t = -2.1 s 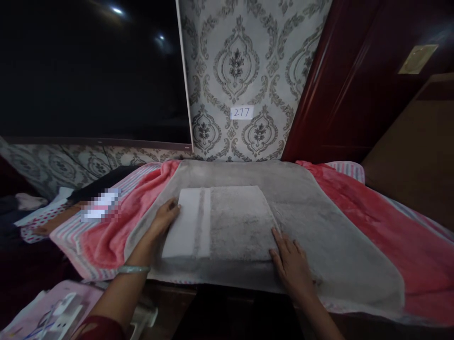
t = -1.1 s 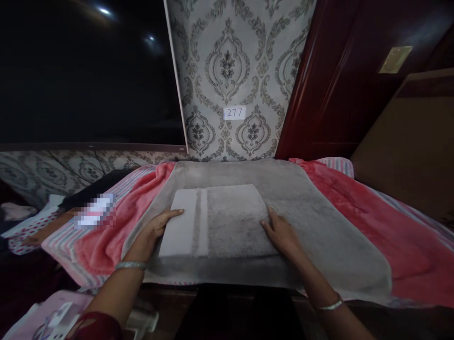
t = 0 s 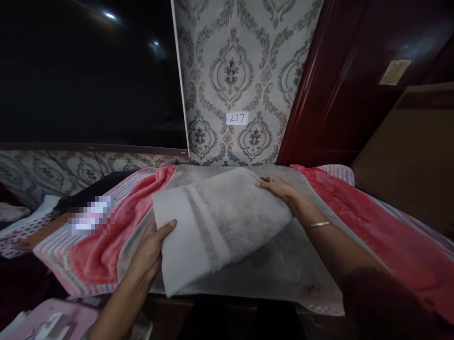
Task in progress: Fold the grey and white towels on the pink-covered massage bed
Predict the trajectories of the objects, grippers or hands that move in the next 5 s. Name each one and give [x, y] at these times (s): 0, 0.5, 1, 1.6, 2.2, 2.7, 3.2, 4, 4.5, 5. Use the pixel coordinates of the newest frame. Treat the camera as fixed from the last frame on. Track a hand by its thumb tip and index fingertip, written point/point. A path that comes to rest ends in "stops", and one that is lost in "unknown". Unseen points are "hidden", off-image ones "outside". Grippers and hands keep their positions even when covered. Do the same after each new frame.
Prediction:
small white and grey striped towel: [219, 221] [226, 230] [233, 230] [234, 238] [231, 236] [223, 241] [201, 250] [204, 251] [227, 232] [229, 234]
left hand: [178, 221]/[173, 209] [213, 258]/[204, 246] [232, 260]/[221, 245] [208, 228]/[208, 225] [187, 230]/[188, 224] [203, 263]/[197, 250] [164, 262]/[163, 255] [159, 239]/[158, 233] [194, 218]/[193, 215] [195, 199]/[187, 195]
right hand: [255, 184]/[250, 182] [265, 210]/[263, 207] [274, 238]/[256, 246] [270, 242]/[262, 242] [267, 250]/[262, 243] [248, 273]/[245, 255] [261, 214]/[260, 212] [242, 204]/[241, 200] [266, 214]/[267, 217] [260, 201]/[262, 202]

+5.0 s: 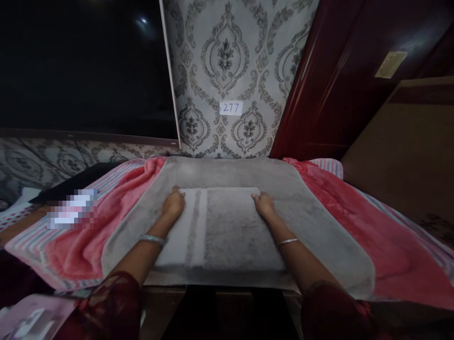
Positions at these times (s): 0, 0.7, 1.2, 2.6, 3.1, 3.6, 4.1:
right hand: [252, 194]/[253, 195] [211, 195]/[213, 184] [238, 196]/[243, 189] [256, 208]/[259, 194] [243, 206]/[242, 196] [254, 250]/[244, 244] [233, 277]/[224, 271]

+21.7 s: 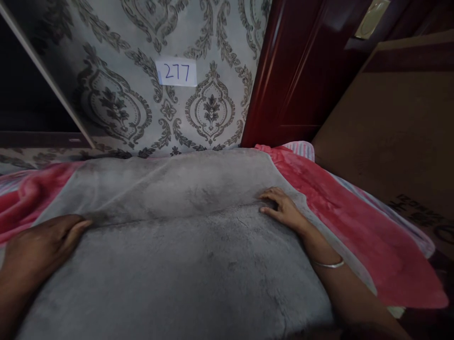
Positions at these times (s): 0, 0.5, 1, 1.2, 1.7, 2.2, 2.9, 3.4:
large grey towel: [181, 222] [190, 224] [191, 222] [192, 225] [188, 261] [181, 292] [172, 216] [191, 241]
right hand: [258, 207]/[257, 202] [267, 200]/[269, 202] [265, 208]/[265, 206] [263, 209]/[265, 209] [295, 225]/[296, 224] [301, 253]/[294, 244] outside [394, 111]/[369, 108]

